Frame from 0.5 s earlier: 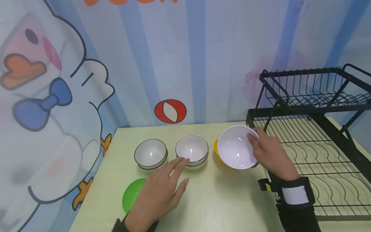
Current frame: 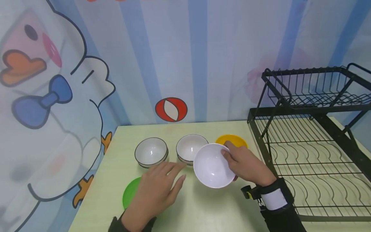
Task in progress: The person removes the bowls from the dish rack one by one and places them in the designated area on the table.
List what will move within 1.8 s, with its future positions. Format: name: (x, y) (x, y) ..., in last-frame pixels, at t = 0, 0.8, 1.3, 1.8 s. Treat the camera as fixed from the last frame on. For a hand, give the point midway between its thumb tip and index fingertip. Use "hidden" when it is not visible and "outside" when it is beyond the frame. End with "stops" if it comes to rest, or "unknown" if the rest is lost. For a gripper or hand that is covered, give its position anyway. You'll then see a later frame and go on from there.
plain white plastic bowl: (214, 166) (197, 190) (193, 194) (189, 191)
left hand: (185, 166) (165, 162) (155, 159) (153, 158)
right hand: (217, 150) (199, 171) (198, 179) (197, 179)

